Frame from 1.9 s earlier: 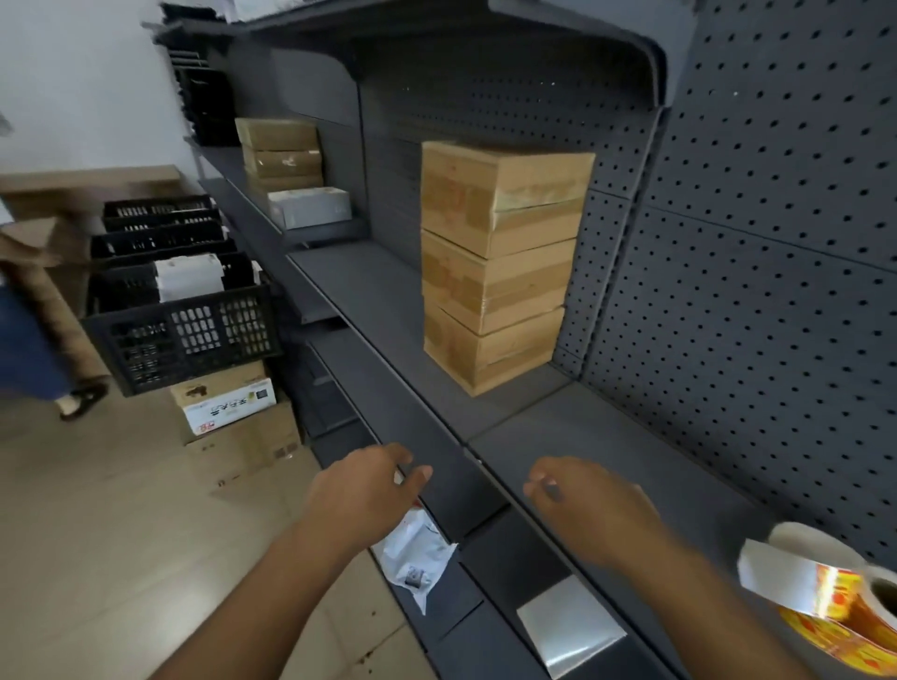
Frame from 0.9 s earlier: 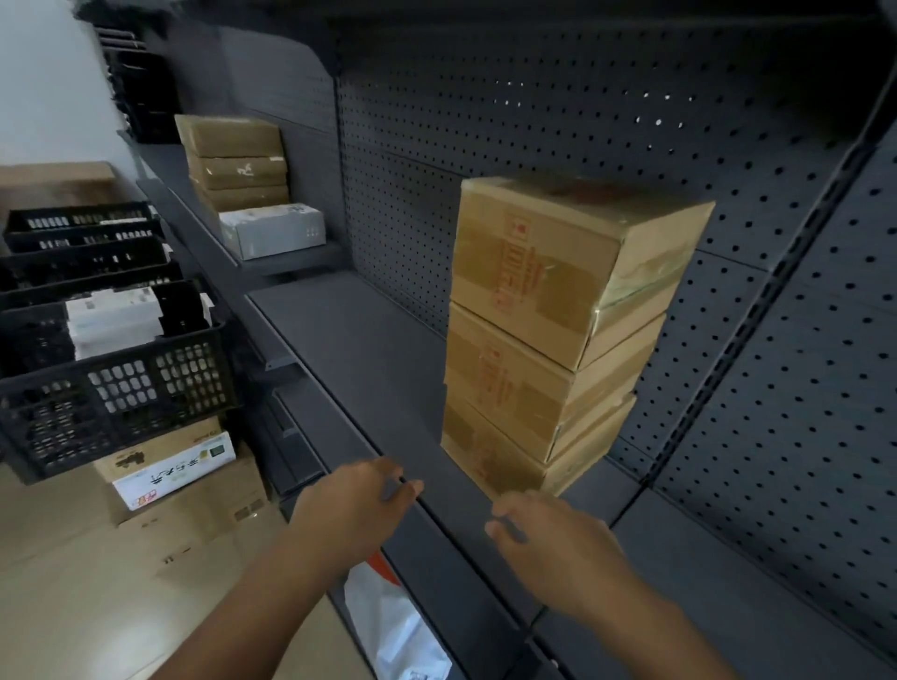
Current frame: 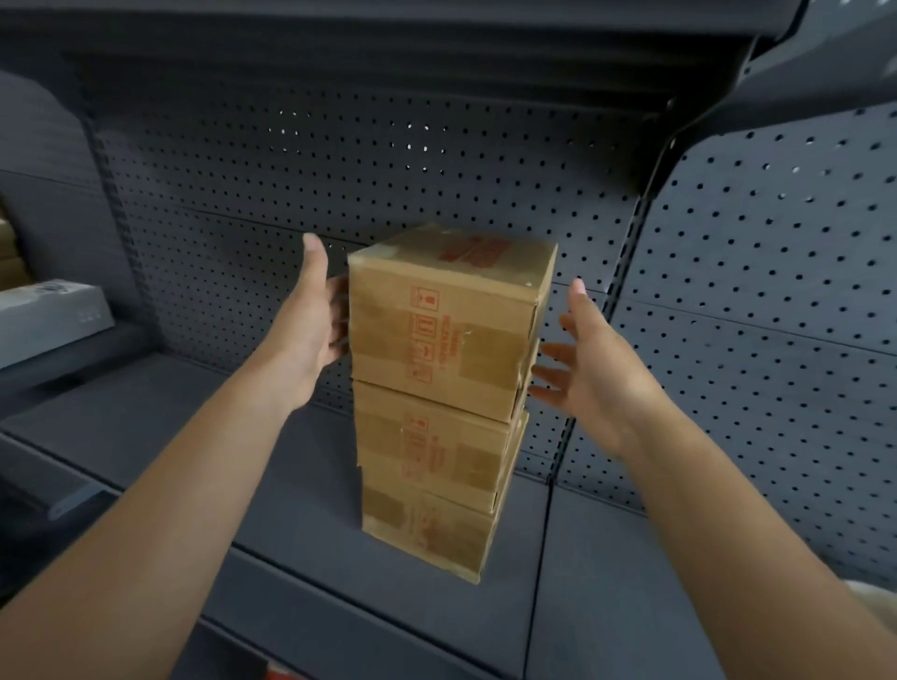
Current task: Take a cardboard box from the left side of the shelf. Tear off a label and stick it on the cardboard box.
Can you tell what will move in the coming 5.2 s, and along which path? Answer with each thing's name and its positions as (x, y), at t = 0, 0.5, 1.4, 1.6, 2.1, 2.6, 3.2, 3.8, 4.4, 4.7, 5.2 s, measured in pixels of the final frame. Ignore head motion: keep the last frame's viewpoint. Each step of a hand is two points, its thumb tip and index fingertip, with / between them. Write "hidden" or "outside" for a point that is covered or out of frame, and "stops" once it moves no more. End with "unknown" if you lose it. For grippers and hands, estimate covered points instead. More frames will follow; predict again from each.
cardboard box with red MAKEUP print: (448, 320) (468, 316) (742, 458) (757, 510) (734, 565) stops
roll of yellow and red labels: outside outside outside outside outside outside outside outside (889, 615) stops
yellow and red fragile label: hidden hidden hidden hidden hidden hidden hidden outside (870, 556) (886, 574) (883, 582)
left hand: (314, 235)/(378, 272) (361, 219)/(386, 247) (683, 383)/(655, 411) (727, 453)/(682, 484) (695, 525)/(668, 545) (668, 553)/(646, 546) (779, 559)/(777, 533) outside (858, 555)/(868, 540) (865, 569)/(882, 563) (836, 520)/(885, 568)
right hand: (571, 282)/(553, 312) (568, 274)/(525, 305) outside/(815, 448) outside/(818, 512) (846, 587)/(783, 556) (837, 618)/(813, 591) outside outside outside/(892, 546) (877, 563)/(865, 534) (870, 567)/(863, 551)

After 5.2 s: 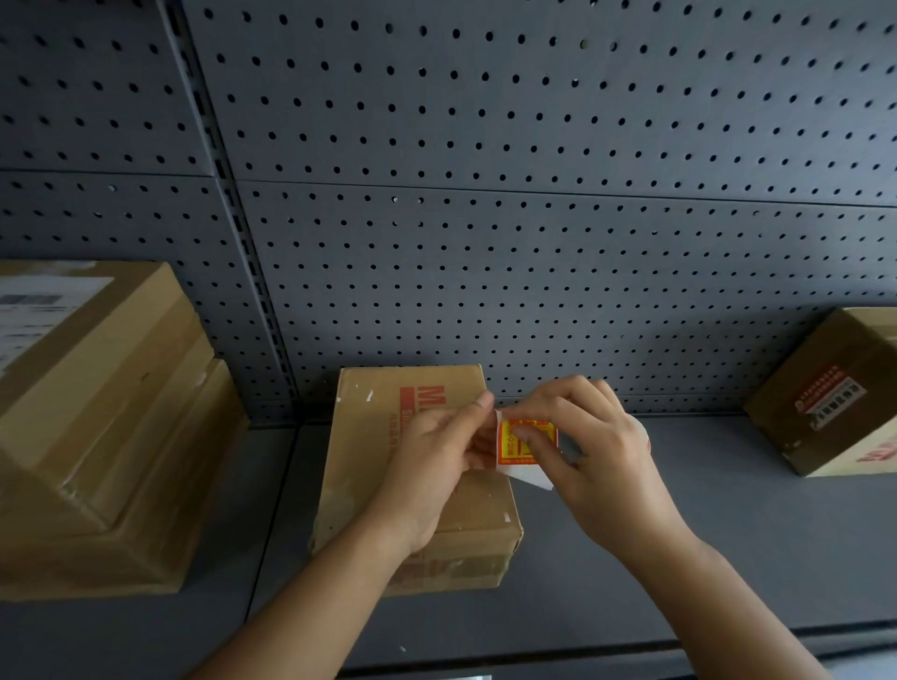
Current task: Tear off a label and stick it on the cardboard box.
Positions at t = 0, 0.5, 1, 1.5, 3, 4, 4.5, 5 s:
roll of yellow and red labels: (533, 475) (534, 476) (596, 455) (605, 452) stops
yellow and red fragile label: (526, 440) (521, 453) (627, 409) (528, 446) (365, 381) stops
left hand: (488, 392)/(523, 428) (498, 408)/(523, 426) (558, 446)/(551, 465) (497, 418)/(501, 425) (353, 366)/(347, 377) (350, 356)/(353, 367) (359, 360)/(355, 369) (349, 362)/(356, 376)
right hand: (522, 427)/(512, 415) (536, 442)/(530, 444) (654, 383)/(659, 377) (526, 416)/(516, 379) (384, 365)/(389, 356) (370, 367)/(396, 370) (379, 359)/(396, 373) (379, 359)/(396, 374)

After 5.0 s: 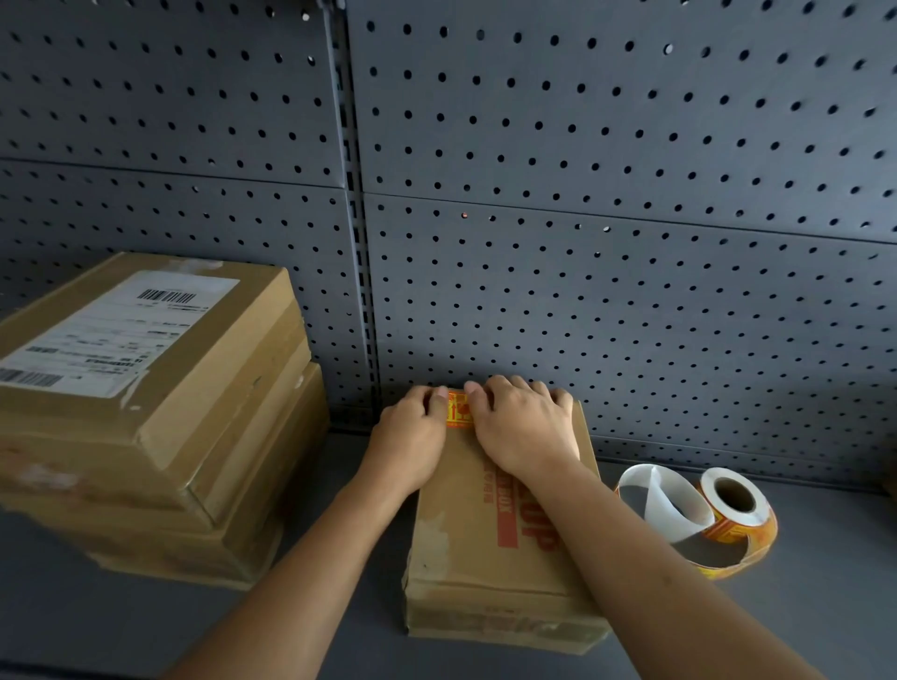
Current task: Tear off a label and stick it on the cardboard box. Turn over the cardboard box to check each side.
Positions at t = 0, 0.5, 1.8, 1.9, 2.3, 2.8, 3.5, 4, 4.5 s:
cardboard box with red MAKEUP print: (502, 523) (502, 523) (521, 492) (518, 493) (519, 494) (508, 495) (531, 496) stops
yellow and red fragile label: (458, 408) (459, 409) (448, 497) (442, 502) (442, 500) (417, 465) hidden hidden hidden
left hand: (443, 383)/(446, 396) (423, 377)/(434, 391) (447, 567)/(415, 475) (441, 565)/(410, 476) (431, 613)/(394, 538) (478, 628)/(453, 525) (417, 557)/(419, 502) outside/(507, 611) (470, 592)/(421, 487)
right hand: (475, 383)/(486, 398) (508, 373)/(499, 362) (571, 596)/(614, 524) (568, 604)/(610, 531) (649, 521)/(641, 490) (651, 472)/(604, 456) (667, 546)/(624, 534) (601, 412)/(576, 404) (658, 509)/(628, 482)

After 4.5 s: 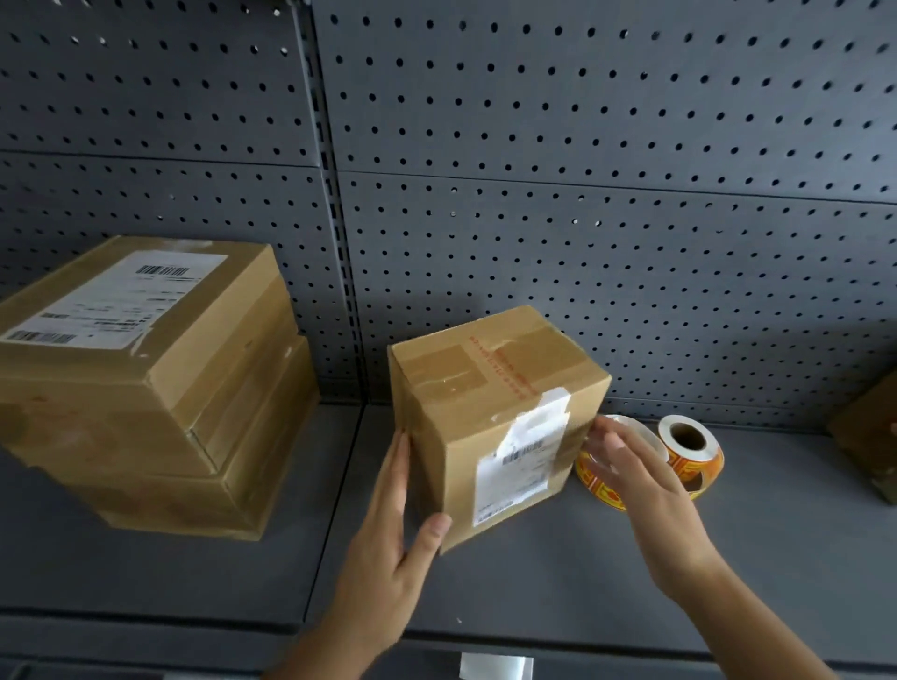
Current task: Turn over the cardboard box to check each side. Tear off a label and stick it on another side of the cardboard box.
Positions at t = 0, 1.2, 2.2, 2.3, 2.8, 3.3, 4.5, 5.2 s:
cardboard box with red MAKEUP print: (493, 423) (503, 442) (498, 462) (497, 467) stops
roll of yellow and red labels: (673, 457) (673, 457) (673, 457) (673, 457) (673, 457) (658, 458) (704, 462) (701, 467)
yellow and red fragile label: hidden hidden hidden hidden hidden hidden (684, 435) (665, 440)
left hand: (444, 509)/(401, 431) (419, 415)/(432, 387) (422, 406)/(441, 434) (424, 406)/(441, 441) (425, 405)/(433, 447) (442, 390)/(428, 363) (664, 391)/(646, 369) (655, 430)/(667, 391)
right hand: (608, 439)/(583, 418) (580, 416)/(561, 376) (566, 415)/(547, 418) (560, 416)/(544, 425) (578, 410)/(557, 431) (610, 485)/(619, 463) (675, 485)/(660, 475) (717, 431)/(709, 414)

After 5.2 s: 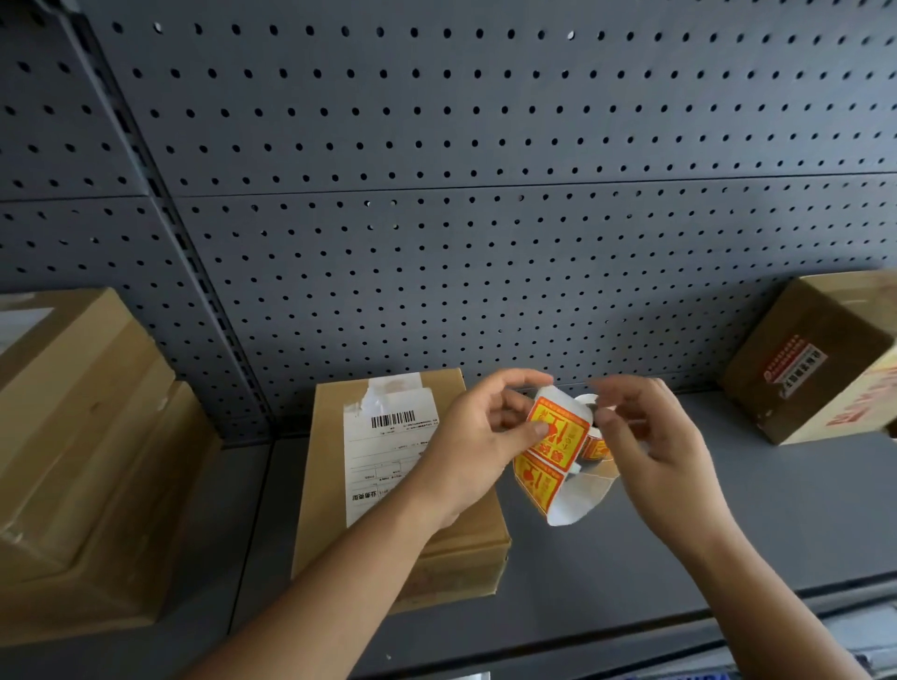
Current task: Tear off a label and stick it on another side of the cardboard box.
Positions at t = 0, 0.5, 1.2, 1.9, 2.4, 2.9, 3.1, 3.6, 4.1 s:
roll of yellow and red labels: (577, 460) (564, 479) (570, 483) (592, 454) (586, 462) (509, 454) stops
yellow and red fragile label: (556, 432) (556, 439) (557, 447) (605, 403) (586, 384) (509, 384) (465, 396) (362, 391) (336, 392)
left hand: (546, 424)/(552, 383) (518, 423)/(544, 397) (536, 416)/(545, 415) (532, 417)/(539, 420) (524, 385)/(544, 380) (478, 389)/(483, 395) (437, 389)/(440, 397) (341, 388)/(341, 371) (316, 396)/(297, 375)
right hand: (602, 414)/(590, 400) (557, 428)/(545, 406) (562, 437)/(547, 420) (632, 390)/(638, 387) (609, 375)/(621, 373) (531, 386)/(545, 368) (487, 393)/(469, 397) (374, 381)/(372, 402) (349, 373)/(354, 378)

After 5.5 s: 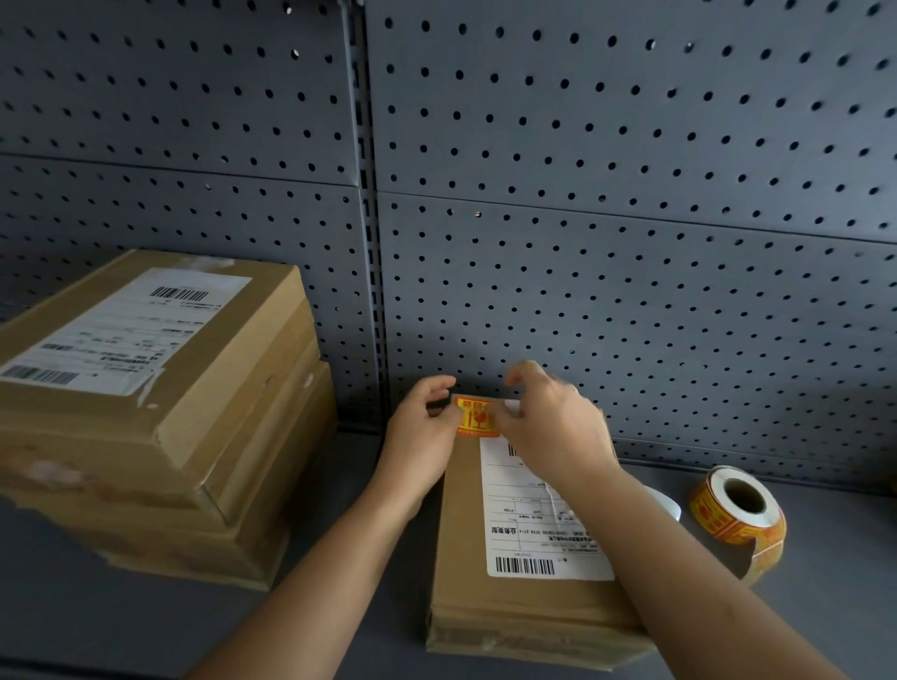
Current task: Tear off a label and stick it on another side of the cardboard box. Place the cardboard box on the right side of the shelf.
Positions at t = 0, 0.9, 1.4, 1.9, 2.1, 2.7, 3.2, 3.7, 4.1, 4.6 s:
cardboard box with red MAKEUP print: (533, 536) (533, 536) (533, 536) (533, 536) (533, 536) (540, 519) (693, 515) outside outside outside
yellow and red fragile label: (478, 415) (473, 416) (474, 415) (479, 417) (477, 416) (481, 406) (634, 361) outside outside outside
left hand: (453, 400)/(456, 374) (473, 403)/(471, 390) (467, 397)/(468, 398) (463, 400)/(474, 399) (459, 398)/(460, 395) (497, 502)/(491, 459) (657, 568)/(596, 406) outside outside outside
right hand: (497, 397)/(509, 376) (494, 396)/(504, 407) (496, 399)/(503, 407) (516, 395)/(504, 400) (540, 387)/(534, 366) (591, 504)/(599, 468) (789, 568)/(842, 468) outside outside outside

